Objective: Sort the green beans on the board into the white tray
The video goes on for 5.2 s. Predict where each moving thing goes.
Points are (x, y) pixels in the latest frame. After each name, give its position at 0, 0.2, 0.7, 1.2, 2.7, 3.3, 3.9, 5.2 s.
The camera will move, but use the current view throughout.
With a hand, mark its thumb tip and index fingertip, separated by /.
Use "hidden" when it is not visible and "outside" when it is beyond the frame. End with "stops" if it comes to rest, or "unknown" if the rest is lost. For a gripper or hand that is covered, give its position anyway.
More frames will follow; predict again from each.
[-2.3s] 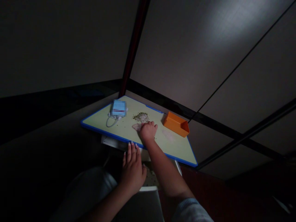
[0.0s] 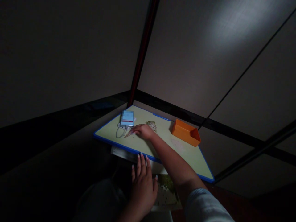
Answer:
clear pink plastic scraper: (130, 133) (133, 133) (128, 133) (128, 133) (118, 137) (137, 136) (151, 138) (163, 148)
small batch of green beans: hidden hidden hidden hidden (157, 143) (158, 144) (160, 144) (160, 151)
right hand: (133, 133)/(130, 132) (135, 133)/(132, 132) (131, 135)/(129, 133) (132, 135)/(129, 133) (122, 137)/(117, 136) (139, 136)/(136, 136) (154, 138)/(150, 137) (166, 151)/(166, 150)

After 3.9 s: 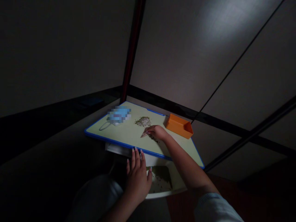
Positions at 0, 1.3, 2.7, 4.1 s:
clear pink plastic scraper: (145, 133) (157, 143) (161, 135) (170, 144)
small batch of green beans: (154, 139) (155, 145) (157, 145) (157, 145)
left hand: (146, 167)/(142, 152) (150, 166)/(143, 151) (149, 167)/(143, 151) (154, 171)/(148, 152)
right hand: (148, 133)/(144, 133) (160, 145)/(160, 144) (164, 135)/(164, 135) (175, 142)/(171, 141)

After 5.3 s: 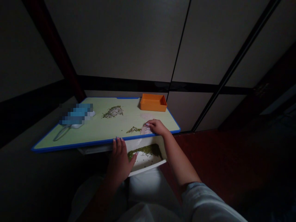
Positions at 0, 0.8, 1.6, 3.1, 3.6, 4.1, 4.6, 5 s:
right hand: (147, 125)/(144, 126) (150, 122)/(148, 122) (150, 121)/(148, 122) (147, 123)/(144, 123) (146, 124)/(143, 125) (145, 125)/(144, 127) (148, 121)/(147, 123) (148, 122)/(146, 123)

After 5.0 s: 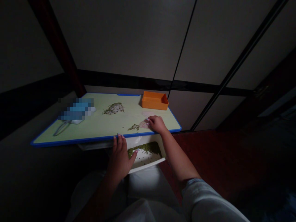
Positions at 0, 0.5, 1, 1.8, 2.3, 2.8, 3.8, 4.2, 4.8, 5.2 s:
clear pink plastic scraper: (145, 123) (144, 124) (144, 125) (143, 124) (145, 123) (144, 124) (142, 125) stops

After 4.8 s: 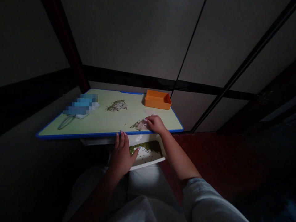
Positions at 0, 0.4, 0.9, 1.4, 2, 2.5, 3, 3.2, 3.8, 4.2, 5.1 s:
clear pink plastic scraper: (142, 125) (142, 124) (141, 124) (140, 125) (138, 125) (137, 126) (139, 124) (139, 124) (138, 124) (137, 123) (135, 127)
right hand: (146, 120)/(144, 122) (146, 119)/(145, 121) (146, 119)/(144, 121) (145, 120)/(144, 121) (142, 120)/(141, 121) (141, 121)/(140, 123) (143, 120)/(142, 121) (143, 120)/(142, 121) (142, 120)/(141, 121) (140, 119)/(140, 120) (138, 123)/(137, 123)

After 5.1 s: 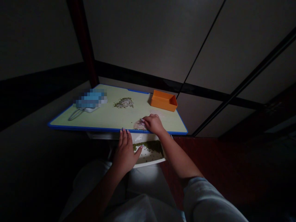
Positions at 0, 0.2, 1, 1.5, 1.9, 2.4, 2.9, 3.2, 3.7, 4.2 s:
clear pink plastic scraper: (140, 125) (140, 126) (142, 124) (142, 123) (144, 121) (137, 119) (135, 124) (136, 124) (137, 125) (130, 122)
white tray: (144, 151) (144, 151) (142, 151) (141, 151) (142, 151) (141, 151) (141, 150) (141, 150) (140, 151) (135, 152)
left hand: (141, 146)/(129, 131) (141, 146)/(128, 131) (138, 145)/(126, 131) (138, 145)/(125, 132) (138, 146)/(125, 132) (138, 145)/(125, 132) (137, 145)/(124, 132) (137, 145)/(124, 132) (135, 145)/(121, 132) (129, 145)/(115, 133)
right hand: (143, 121)/(142, 122) (143, 121)/(143, 121) (146, 119)/(145, 121) (146, 119)/(147, 122) (149, 118)/(150, 120) (142, 116)/(143, 117) (137, 119)/(139, 121) (139, 120)/(140, 122) (140, 119)/(140, 122) (135, 117)/(135, 119)

